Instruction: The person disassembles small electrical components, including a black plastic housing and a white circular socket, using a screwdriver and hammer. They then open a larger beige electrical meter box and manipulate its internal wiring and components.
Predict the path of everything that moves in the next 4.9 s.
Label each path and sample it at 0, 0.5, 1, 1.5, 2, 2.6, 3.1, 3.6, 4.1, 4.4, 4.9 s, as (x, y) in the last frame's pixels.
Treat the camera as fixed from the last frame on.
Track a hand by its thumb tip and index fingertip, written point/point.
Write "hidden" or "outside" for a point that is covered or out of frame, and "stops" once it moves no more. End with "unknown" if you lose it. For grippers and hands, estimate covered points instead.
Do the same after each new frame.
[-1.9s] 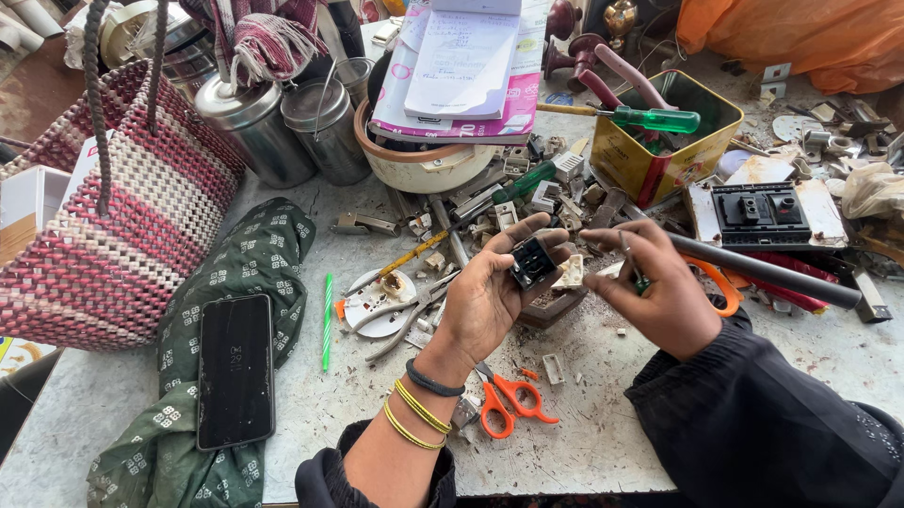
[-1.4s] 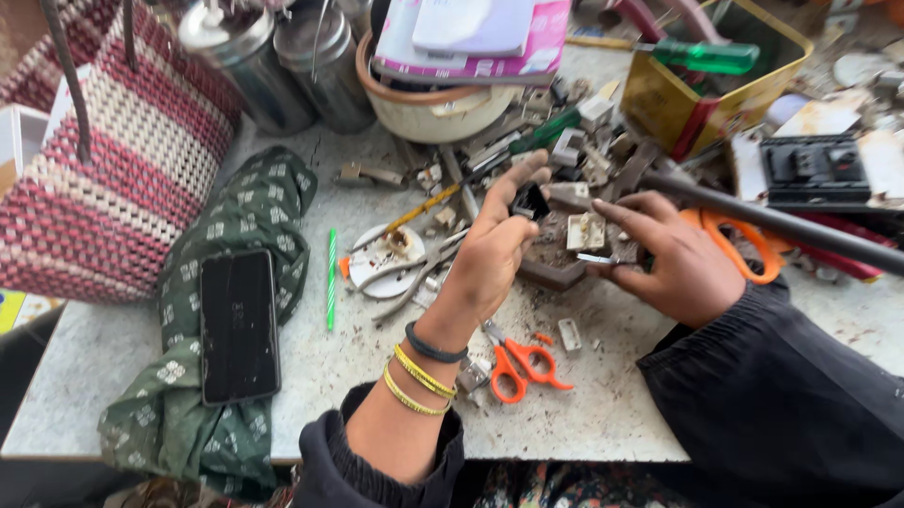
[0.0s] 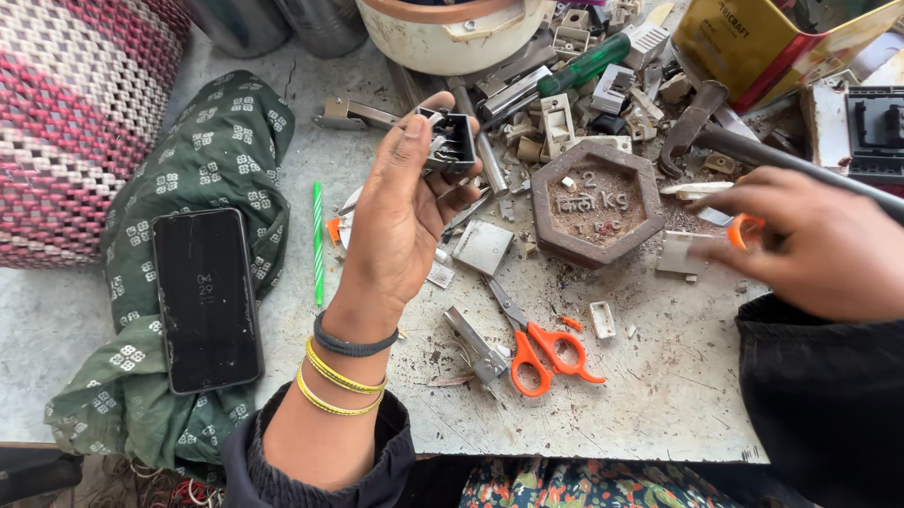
black plastic switch housing: (446, 140) (467, 152) (492, 167) (505, 180) (518, 182) (602, 264) (566, 262) (558, 234) (532, 208) (507, 202) (541, 246)
small white switch base with contacts: (684, 253) (673, 223) (646, 232) (643, 233) (677, 233) stops
short green-handled screwdriver: hidden (748, 248) (749, 242) (711, 260) (783, 228) (708, 341) (658, 282) (626, 246) (658, 234) (669, 219) hidden
left hand: (414, 126)/(445, 100) (436, 139)/(466, 115) (464, 157)/(487, 127) (488, 175)/(504, 140) (508, 187)/(521, 144) (582, 294)/(608, 222) (579, 296)/(574, 219) (573, 260)/(568, 203) (560, 235)/(544, 184) (513, 216)/(527, 175) (588, 264)/(589, 241)
right hand: (699, 258)/(716, 204) (707, 257)/(694, 228) (688, 242)/(672, 199) (660, 278)/(637, 222) (704, 234)/(710, 182) (634, 319)/(639, 268) (588, 286)/(585, 268) (588, 261)/(579, 247) (604, 250)/(605, 229) (620, 229)/(610, 212) (616, 257)/(609, 236)

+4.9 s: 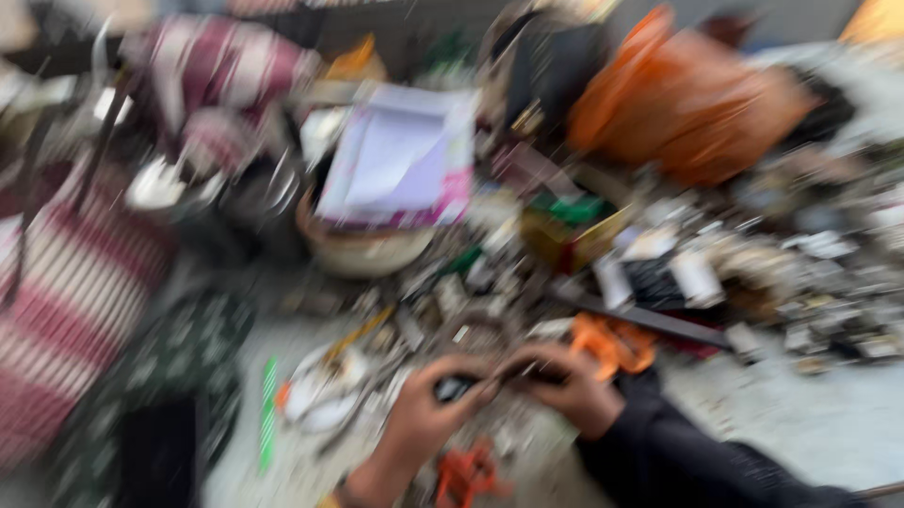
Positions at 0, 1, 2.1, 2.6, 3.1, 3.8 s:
black plastic switch housing: (452, 387) (436, 372) (456, 351) (426, 349) (435, 344) (446, 346)
short green-handled screwdriver: hidden hidden (571, 396) (579, 360) (586, 326) (719, 284)
left hand: (488, 396)/(487, 378) (437, 369)/(437, 338) (475, 388)/(471, 325) (412, 350)/(435, 310) (438, 349)/(434, 317) (446, 367)/(442, 332)
right hand: (512, 388)/(503, 372) (600, 302)/(594, 285) (553, 403)/(533, 363) (552, 376)/(537, 347) (507, 339)/(499, 332) (679, 225)/(669, 215)

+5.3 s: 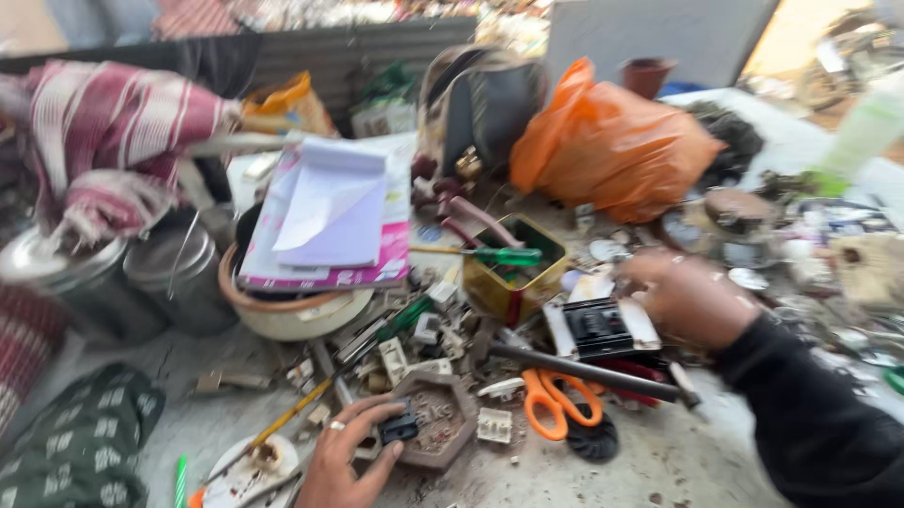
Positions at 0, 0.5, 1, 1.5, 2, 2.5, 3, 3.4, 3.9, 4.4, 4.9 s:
black plastic switch housing: (398, 428) (398, 405) (395, 414) (395, 414) (395, 414) (395, 414) (395, 414) (395, 414) (399, 409) (359, 398) (359, 398)
short green-handled screwdriver: hidden (649, 436) outside outside (765, 507) (759, 486) (725, 495) (698, 502) (605, 478) (498, 483) (548, 430)
gray-handled pliers: (282, 484) (282, 484) (282, 484) (282, 484) (282, 484) (282, 484) (282, 484) (282, 484) (282, 484) (282, 484) (326, 450)
left hand: (398, 443)/(398, 402) (396, 425)/(389, 381) (379, 408)/(368, 362) (386, 409)/(368, 358) (375, 398)/(359, 348) (348, 358)/(338, 323) (304, 355)/(296, 342) (282, 419)/(283, 403) (418, 426)/(409, 383) (338, 394)/(324, 344) (328, 479)/(305, 449)
right hand: (630, 301)/(619, 278) (661, 441)/(638, 417) (709, 446)/(693, 428) (711, 449)/(693, 425) (709, 451)/(694, 431) (657, 437)/(646, 422) (642, 490)/(618, 475) (687, 501)/(655, 481) (616, 475)/(579, 448) outside/(456, 487) (527, 365)/(517, 343)

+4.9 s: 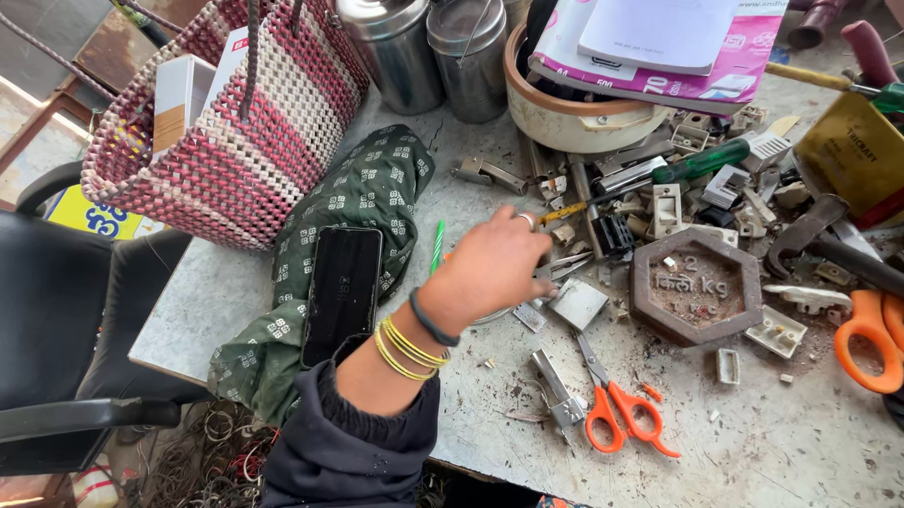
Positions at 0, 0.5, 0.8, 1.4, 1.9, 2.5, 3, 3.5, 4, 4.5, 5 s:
short green-handled screwdriver: (882, 375) outside outside stops
gray-handled pliers: (562, 268) (556, 238) (649, 304) outside outside outside outside stops
long green screwdriver with yellow-sleeved shaft: (629, 185) (629, 185) (629, 185) (629, 185) (618, 185) (557, 185) (468, 74) (468, 91) (497, 90) (527, 189) (524, 189)
small orange scissors: (614, 406) (614, 406) (614, 406) (614, 406) (614, 406) (614, 406) (614, 406) (614, 406) (604, 405) (785, 251) outside
left hand: (547, 293)/(534, 259) (565, 266)/(566, 213) (650, 284)/(662, 242) (546, 231)/(536, 203) (532, 212)/(531, 198) (461, 193)/(466, 182) (380, 160)/(384, 145) (411, 174)/(412, 137) (413, 156)/(421, 125) (436, 180)/(441, 164) (522, 216)/(531, 197)
right hand: (833, 281)/(834, 249) (874, 304)/(879, 262) (687, 392)/(734, 288) outside outside outside outside (774, 307)/(789, 262) (621, 463)/(592, 405) (820, 290)/(835, 290) outside

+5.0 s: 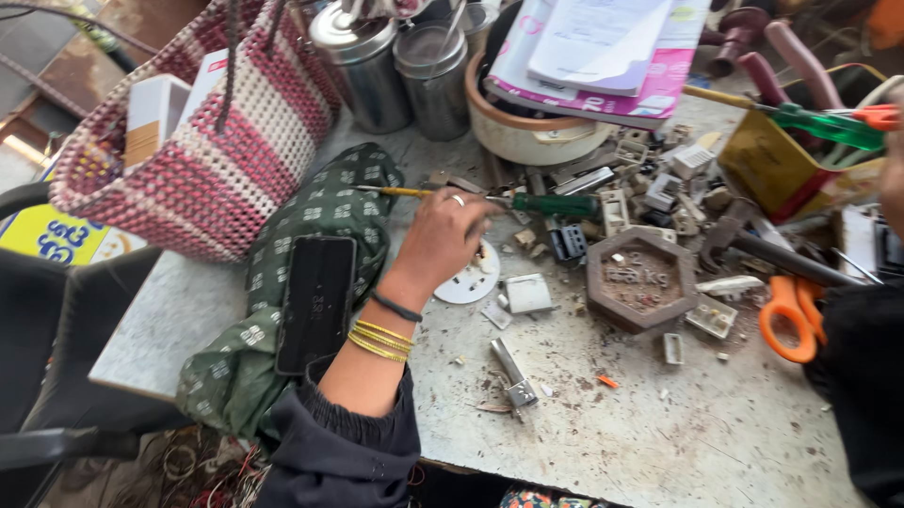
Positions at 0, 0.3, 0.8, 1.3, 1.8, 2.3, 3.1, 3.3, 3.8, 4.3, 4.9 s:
long green screwdriver with yellow-sleeved shaft: (487, 198) (490, 198) (542, 208) outside outside outside hidden hidden hidden hidden outside
small orange scissors: (873, 117) (889, 108) outside stops
white circular socket: (469, 274) (469, 274) (469, 274) (469, 274) (469, 274) (469, 274) (462, 268) (477, 272) (494, 256) (476, 259) (476, 259)
green striped pen: (419, 267) (419, 267) (419, 267) (419, 267) (419, 267) (419, 267) (419, 267) (419, 267) (414, 268) (412, 269) (579, 274)
left hand: (487, 224)/(495, 206) (443, 203)/(453, 178) (485, 215)/(514, 186) (466, 199)/(474, 167) (476, 199)/(475, 172) (453, 190)/(449, 160) (460, 281)/(453, 224) (478, 282)/(460, 230) (494, 240)/(480, 201) (424, 246)/(418, 229) (545, 291)/(567, 263)
right hand: (807, 140)/(813, 122) (733, 178)/(734, 150) (637, 270)/(622, 208) outside outside outside (810, 181)/(770, 146) (786, 165)/(762, 144) (606, 334)/(592, 269) (627, 329)/(595, 274) (620, 324)/(598, 267)

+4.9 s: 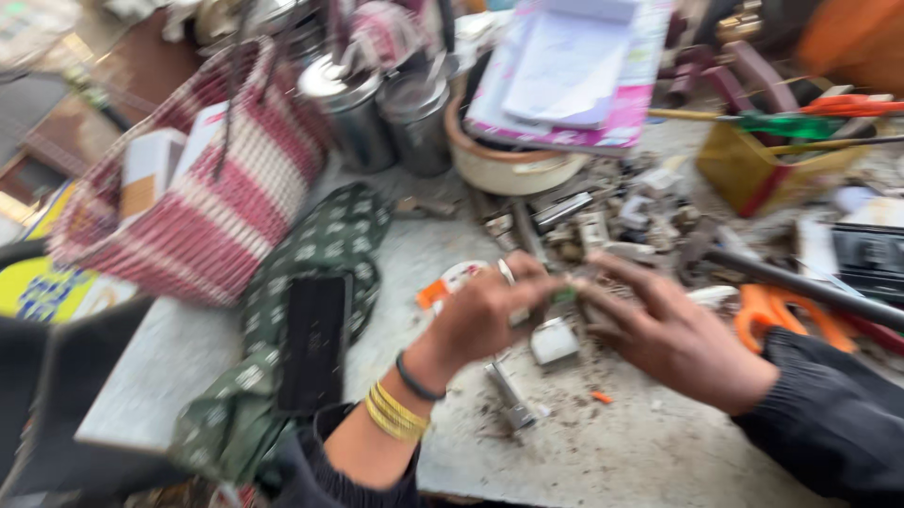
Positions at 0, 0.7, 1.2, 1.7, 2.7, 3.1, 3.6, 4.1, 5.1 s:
white circular socket: (463, 282) (466, 288) (482, 283) (492, 286) (486, 275) (483, 272) (481, 281) (498, 279) (490, 264)
green striped pen: (565, 294) (788, 158) (800, 155) stops
beige switch box with black back: (864, 257) (864, 257) (864, 257) (856, 255) outside (886, 256) (887, 240) (667, 280) (632, 301)
left hand: (536, 314)/(553, 285) (465, 287)/(458, 249) (483, 299)/(469, 255) (488, 287)/(469, 253) (482, 270)/(467, 236) (477, 274)/(459, 240) (479, 289)/(462, 241) (493, 288)/(486, 238) (469, 256)/(479, 249)
right hand: (609, 341)/(582, 286) (794, 165)/(783, 143) (707, 212)/(681, 182) (850, 237)/(877, 204) (875, 270)/outside outside outside (729, 333)/(711, 306) (691, 315)/(691, 256)

